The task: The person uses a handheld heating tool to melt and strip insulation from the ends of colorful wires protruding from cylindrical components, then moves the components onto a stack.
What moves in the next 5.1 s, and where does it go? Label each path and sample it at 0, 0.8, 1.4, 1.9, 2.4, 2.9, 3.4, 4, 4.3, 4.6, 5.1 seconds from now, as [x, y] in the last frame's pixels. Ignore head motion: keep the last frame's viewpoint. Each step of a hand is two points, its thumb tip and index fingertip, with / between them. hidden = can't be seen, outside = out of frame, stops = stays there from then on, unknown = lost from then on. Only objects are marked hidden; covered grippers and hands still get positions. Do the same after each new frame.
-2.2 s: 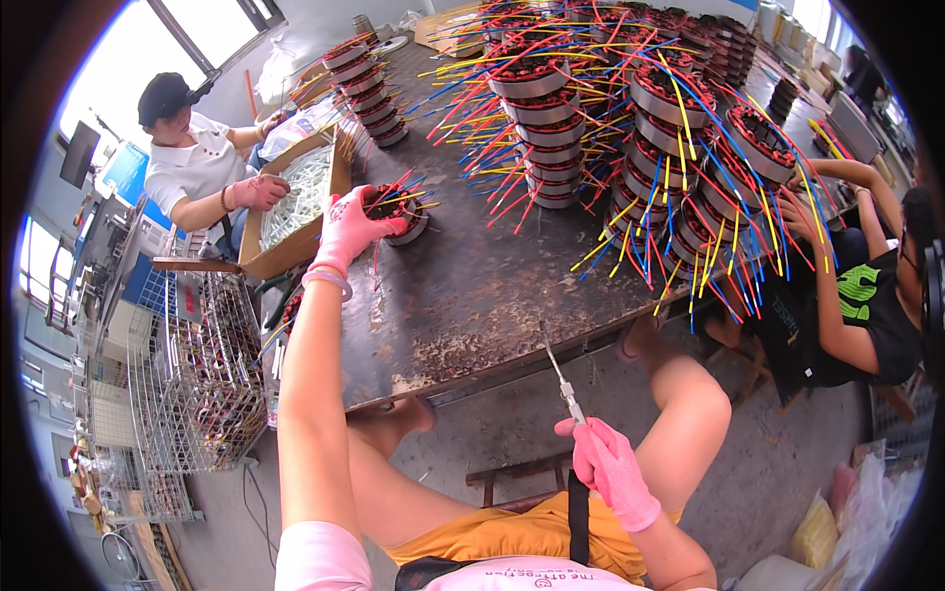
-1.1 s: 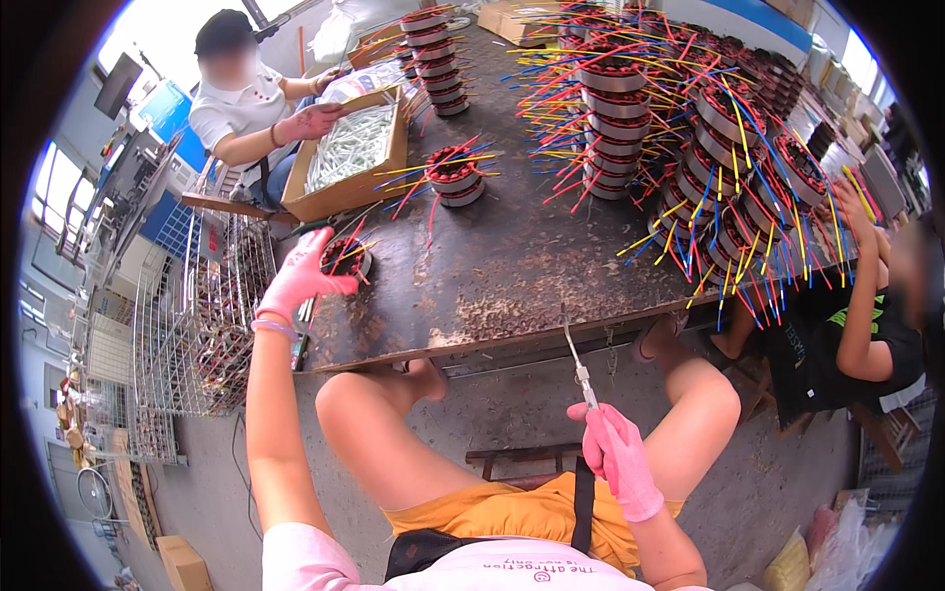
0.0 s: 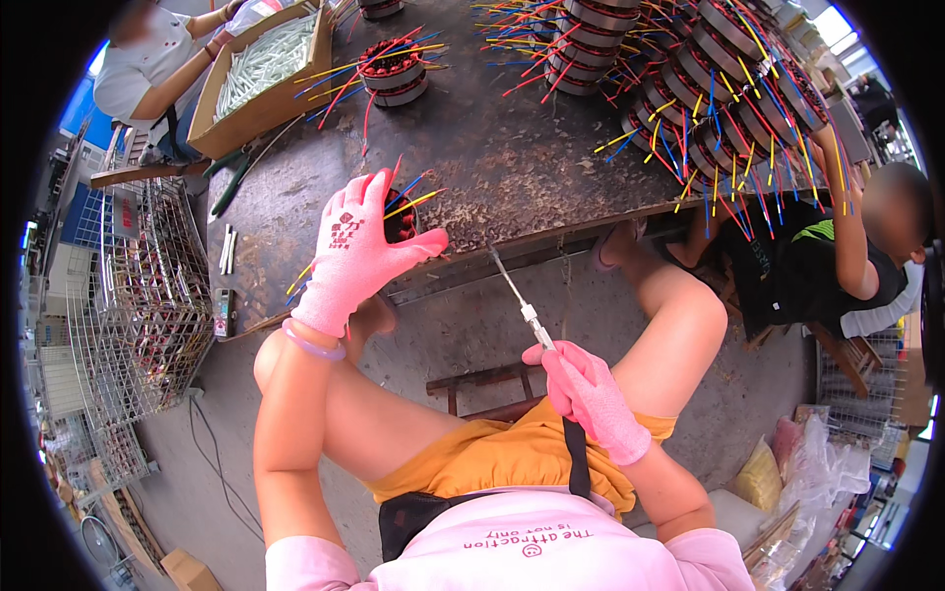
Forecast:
slim metal gas torch: [529, 313] [504, 330] [511, 325] [509, 323] [505, 325] stops
left hand: [433, 242]/[385, 168] [369, 273]/[367, 182] [386, 271]/[375, 180] [403, 266]/[374, 181] [394, 267]/[376, 178] stops
right hand: [549, 351]/[530, 360] [525, 369]/[507, 378] [530, 362]/[512, 372] [529, 365]/[511, 375] [525, 366]/[509, 371] stops

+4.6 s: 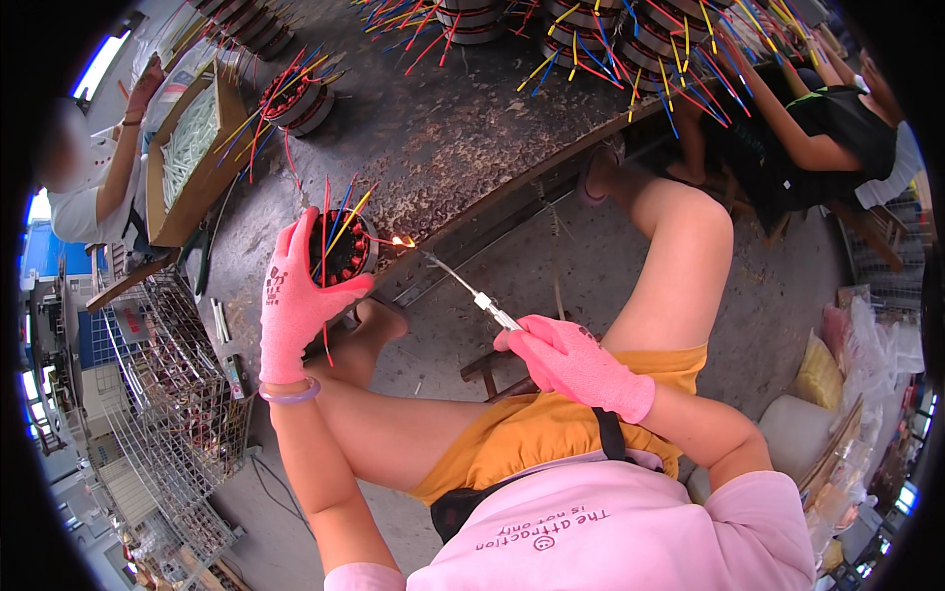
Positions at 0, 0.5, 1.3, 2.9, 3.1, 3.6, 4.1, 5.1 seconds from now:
left hand: [361, 282]/[313, 207] [363, 281]/[313, 208] [362, 282]/[313, 207] [357, 285]/[335, 206] stops

